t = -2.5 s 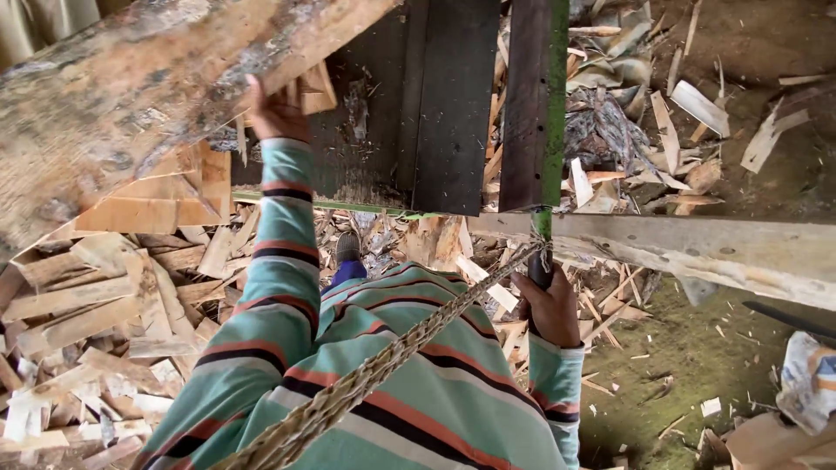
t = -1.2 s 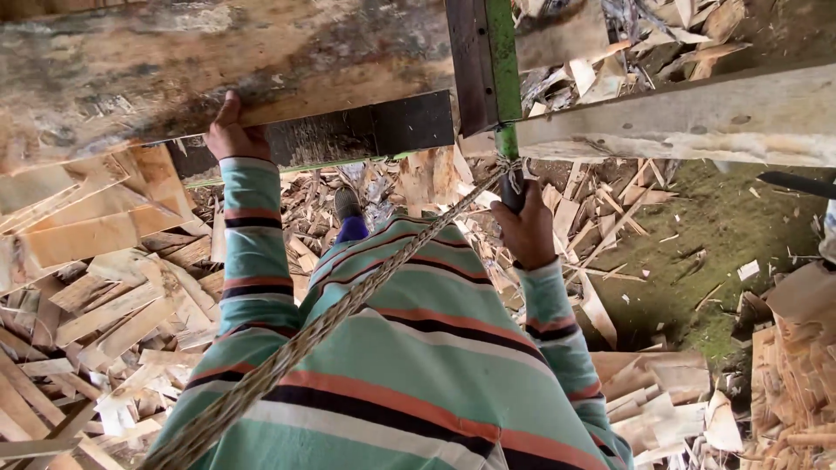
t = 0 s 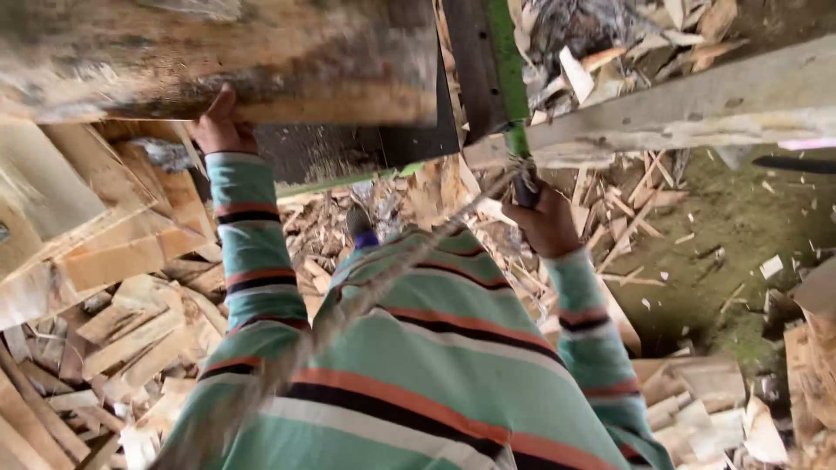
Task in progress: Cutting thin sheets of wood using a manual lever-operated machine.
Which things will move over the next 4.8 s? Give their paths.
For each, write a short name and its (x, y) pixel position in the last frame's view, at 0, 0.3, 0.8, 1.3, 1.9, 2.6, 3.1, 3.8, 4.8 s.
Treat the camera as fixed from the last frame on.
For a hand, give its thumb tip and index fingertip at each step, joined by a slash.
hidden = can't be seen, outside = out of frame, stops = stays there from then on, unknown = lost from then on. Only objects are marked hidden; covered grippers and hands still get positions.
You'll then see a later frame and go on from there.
bark-stained wood sheet: (209, 59) (334, 84) (385, 84) (392, 65) (411, 61) (414, 76) (399, 76) (394, 90) (367, 127)
green cutter lever with blade: (490, 68) (509, 61) (511, 47) (503, 47) (502, 54) (490, 68) (496, 56) (474, 88) (505, 85)
left hand: (219, 73)/(224, 87) (273, 42)/(278, 46) (367, 169)/(365, 153) (371, 120)/(367, 103) (386, 91)/(377, 75) (383, 81)/(378, 72) (369, 92)/(361, 77) (363, 89)/(359, 76) (349, 134)/(345, 133)
right hand: (504, 204)/(517, 205) (522, 200)/(534, 201) (517, 192)/(533, 168) (513, 200)/(534, 169) (512, 200)/(531, 173) (494, 197)/(506, 180) (507, 186)/(523, 171) (486, 200)/(501, 184) (434, 157)/(439, 141)

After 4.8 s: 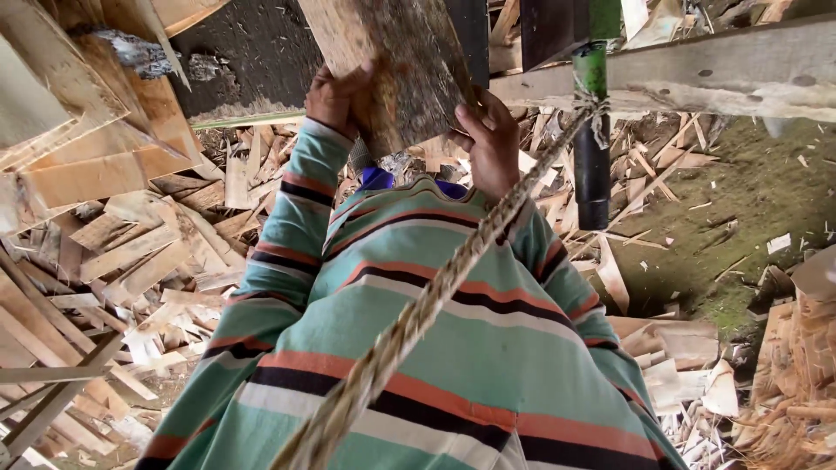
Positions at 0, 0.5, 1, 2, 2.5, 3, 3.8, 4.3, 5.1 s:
bark-stained wood sheet: (385, 59) (357, 42) (339, 3) outside (225, 15) (204, 24) (214, 7) outside (275, 108)
green cutter lever with blade: (575, 37) (575, 37) (575, 37) (571, 19) (555, 14) (551, 26) outside (512, 1) outside
left hand: (362, 65)/(358, 63) (344, 72)/(341, 43) outside (268, 20)/(272, 13) (307, 47)/(301, 44) (221, 14)/(218, 1) outside/(244, 11) outside (298, 141)/(296, 133)
right hand: (462, 106)/(470, 85) (448, 97)/(458, 74) (435, 127)/(428, 117) (554, 159)/(565, 148) (548, 156)/(556, 145) (543, 152)/(553, 140) (581, 154)/(610, 118) (507, 158)/(528, 146) (470, 163)/(462, 151)

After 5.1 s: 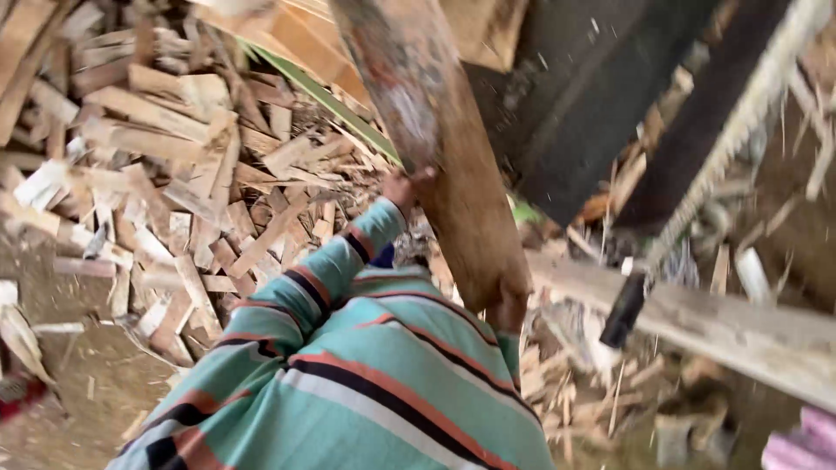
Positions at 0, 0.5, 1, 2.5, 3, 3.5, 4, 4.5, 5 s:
bark-stained wood sheet: (428, 137) (307, 83) hidden hidden hidden hidden hidden hidden hidden
left hand: (430, 168)/(428, 162) (321, 144)/(323, 140) outside/(9, 52) (35, 16)/outside (27, 5)/(40, 25) (189, 72)/outside (199, 43)/outside (130, 6)/outside (200, 87)/(188, 16)
right hand: (497, 282)/(496, 270) (458, 228)/(454, 220) (98, 91)/(116, 60) (224, 55)/(248, 20) (305, 43)/(362, 48) (239, 8)/outside (265, 52)/(276, 48) (323, 31)/(340, 37) (348, 129)/(347, 140)

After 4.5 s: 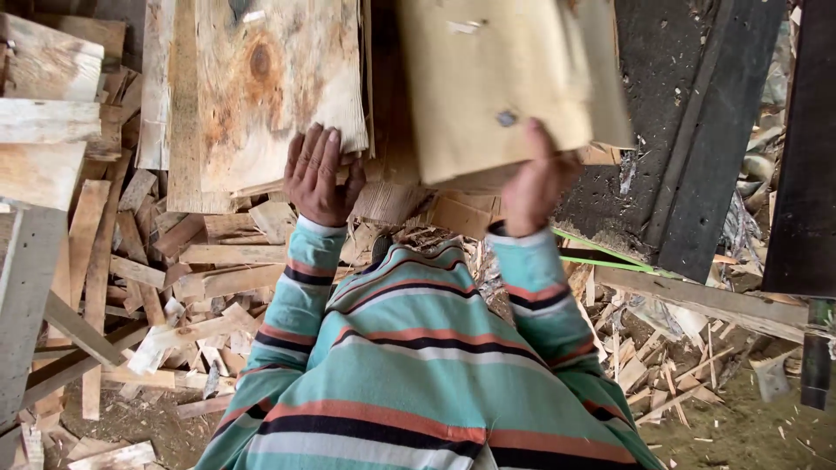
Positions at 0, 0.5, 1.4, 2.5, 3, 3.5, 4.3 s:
wide split wood sheet: (503, 85) (589, 94) (342, 139) (344, 104) stops
narrow pale wood strip: hidden hidden (522, 112) (554, 112) (533, 57) (524, 54) (691, 155)
left hand: (356, 157)/(337, 131) (439, 208)/(427, 152) (297, 255)/(320, 205) (507, 200)/(481, 161) (510, 184)/(509, 148) (505, 195)/(496, 174) (520, 173)/(512, 130)
right hand: (535, 125)/(543, 123) (579, 202)/(567, 210) (398, 270)/(388, 218) (565, 207)/(578, 190) (537, 189)/(554, 197) (542, 176)/(538, 169) (626, 299)/(619, 288)

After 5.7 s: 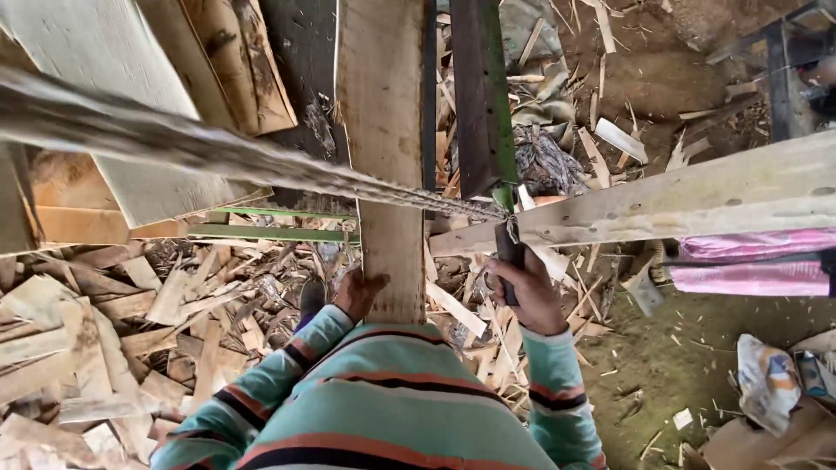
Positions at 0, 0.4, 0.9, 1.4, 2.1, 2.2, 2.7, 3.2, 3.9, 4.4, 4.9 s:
green cutter lever with blade: (485, 102) (504, 92) (476, 106) (489, 118) (477, 138) (474, 138) (489, 132) (507, 107) (507, 107) (499, 109) (514, 101)
narrow pale wood strip: (385, 144) (411, 128) (412, 129) (426, 130) (423, 143) (411, 144) (372, 151) (385, 127) (409, 127) (401, 143) (412, 145)
left hand: (385, 277)/(382, 275) (416, 227)/(413, 231) (419, 211)/(418, 205) (426, 173)/(413, 173) (425, 178)/(409, 179) (415, 175)/(402, 176) (373, 210)/(377, 201) (397, 207)/(364, 176) (386, 203)/(385, 185) (380, 248)/(377, 227) (384, 214)/(378, 191)
right hand: (493, 262)/(497, 256) (512, 251)/(515, 246) (475, 255)/(482, 249) (487, 256)/(501, 243) (459, 268)/(472, 254) (464, 266)/(476, 254) (484, 242)/(488, 235) (412, 256)/(418, 246) (460, 259)/(472, 235) (505, 263)/(509, 256) (521, 253)/(525, 251)

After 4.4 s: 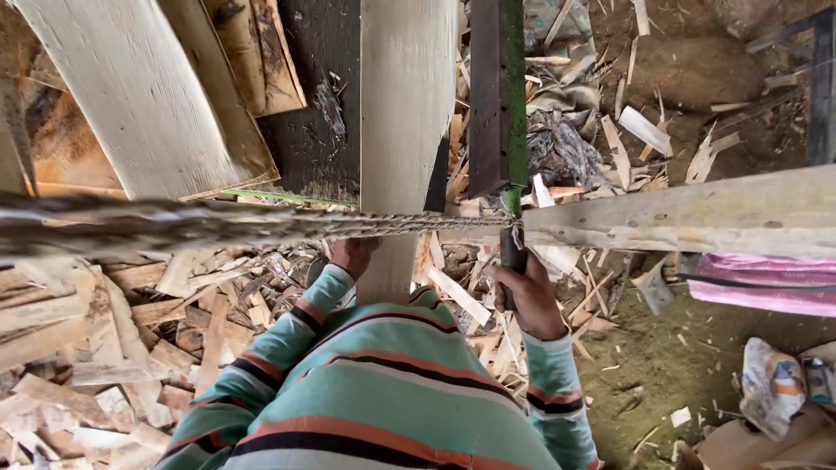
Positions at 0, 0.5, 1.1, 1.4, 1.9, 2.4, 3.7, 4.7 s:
green cutter lever with blade: (499, 102) (513, 94) (487, 115) (495, 129) (475, 131) (479, 65) stops
narrow pale wood strip: (405, 131) (414, 133) (411, 146) (413, 149) (390, 147) (395, 113) hidden hidden
pale wood sheet with wavy edge: (131, 98) (131, 98) (131, 98) (131, 98) (131, 98) (131, 98) (131, 98) (89, 60)
left hand: (377, 239)/(375, 217) (381, 204)/(378, 180) (390, 211)/(381, 177) (389, 191)/(377, 161) (372, 173)/(365, 147) (371, 193)/(367, 166) (184, 191)/(120, 178) (193, 215)/(200, 202)
right hand: (496, 267)/(502, 259) (512, 258)/(517, 256) (475, 262)/(484, 255) (481, 267)/(494, 263) (461, 256)/(471, 253) (406, 266)/(414, 254) (352, 185)/(346, 159) (341, 183)/(331, 179)

